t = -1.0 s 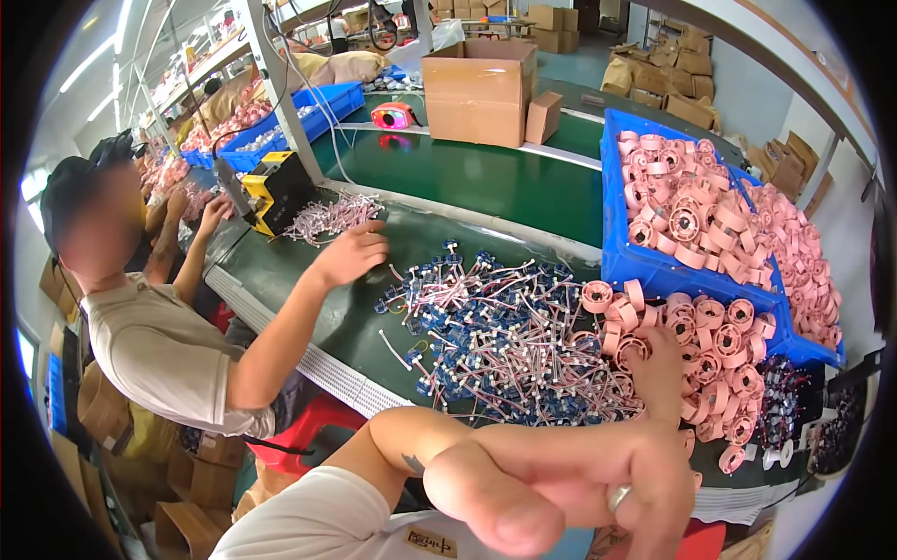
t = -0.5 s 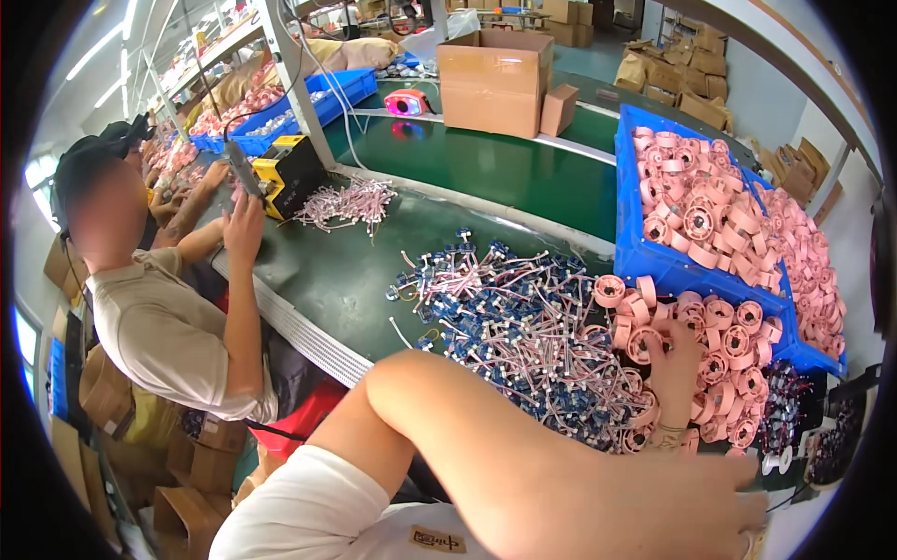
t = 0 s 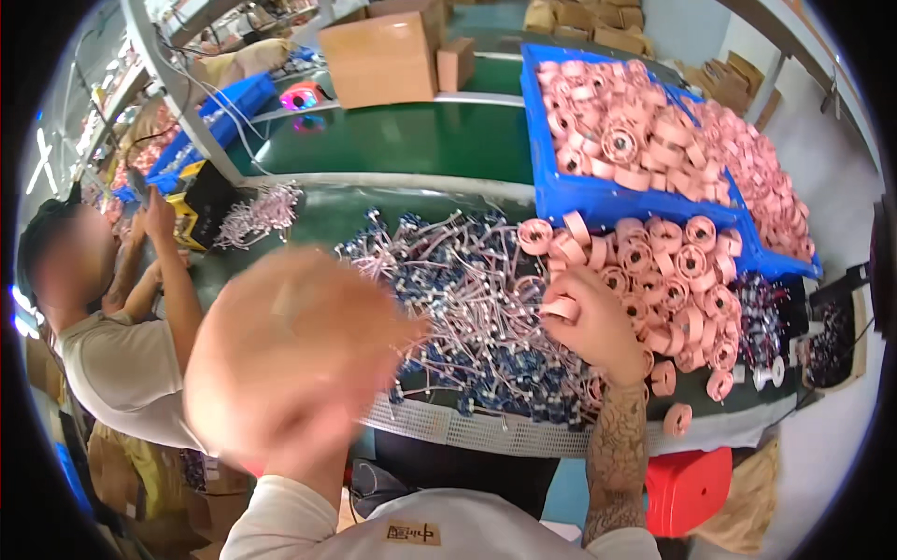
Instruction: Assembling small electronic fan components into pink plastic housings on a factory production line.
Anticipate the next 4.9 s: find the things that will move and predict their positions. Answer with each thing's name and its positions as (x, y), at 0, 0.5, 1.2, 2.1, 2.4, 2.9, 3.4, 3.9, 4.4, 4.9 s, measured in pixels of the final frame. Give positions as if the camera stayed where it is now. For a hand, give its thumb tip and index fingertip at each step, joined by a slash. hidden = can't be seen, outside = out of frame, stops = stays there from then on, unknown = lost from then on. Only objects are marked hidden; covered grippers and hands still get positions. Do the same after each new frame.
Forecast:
pink round plastic housing: (561, 308) (560, 295) (569, 299) (527, 292) (522, 292) (555, 292) (544, 298) (524, 294) (525, 308) (507, 323)
small blue circuit board with wires: hidden hidden (421, 220) (507, 300) (489, 294) (484, 289) (499, 292) (502, 290) (488, 289) (493, 290)
left hand: (382, 370)/(415, 328) (468, 256)/(470, 244) (420, 224)/(411, 208) (499, 295)/(509, 286) (471, 283)/(483, 278) (472, 286)/(483, 280) (482, 293)/(493, 282) (494, 291)/(502, 280) (480, 289)/(490, 277) (481, 289)/(491, 279)
right hand: (545, 317)/(556, 298) (538, 313)/(558, 299) (553, 306)/(557, 297) (522, 318)/(520, 303) (514, 317)/(513, 302) (545, 318)/(549, 300) (537, 298)/(538, 287) (516, 301)/(523, 289) (527, 289)/(524, 281) (503, 304)/(505, 298)

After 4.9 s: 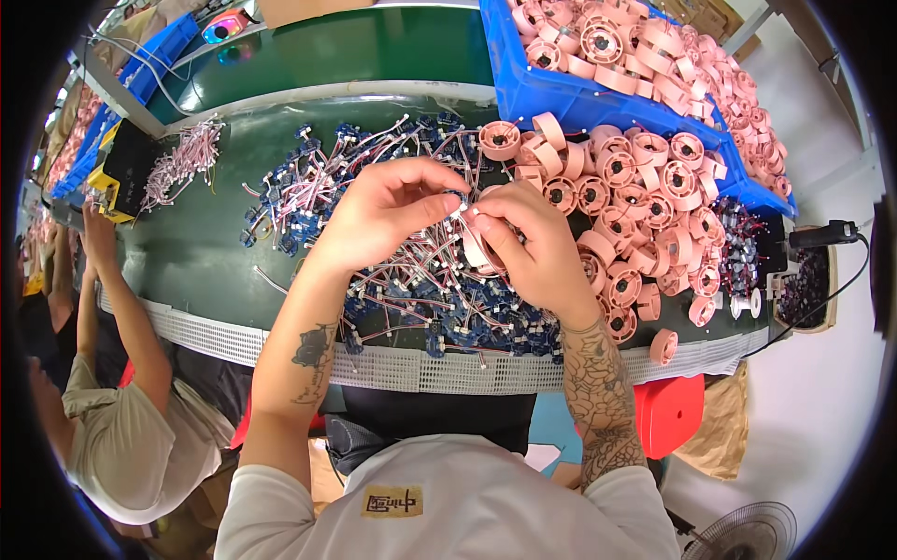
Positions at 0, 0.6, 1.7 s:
pink round plastic housing: (484, 244) (480, 246) (475, 214)
small blue circuit board with wires: (464, 204) (472, 212) (471, 151)
left hand: (449, 204)/(460, 191) (461, 211)/(474, 198) (475, 240)/(489, 180)
right hand: (479, 221)/(480, 214) (479, 226)/(483, 220) (487, 207)/(501, 192)

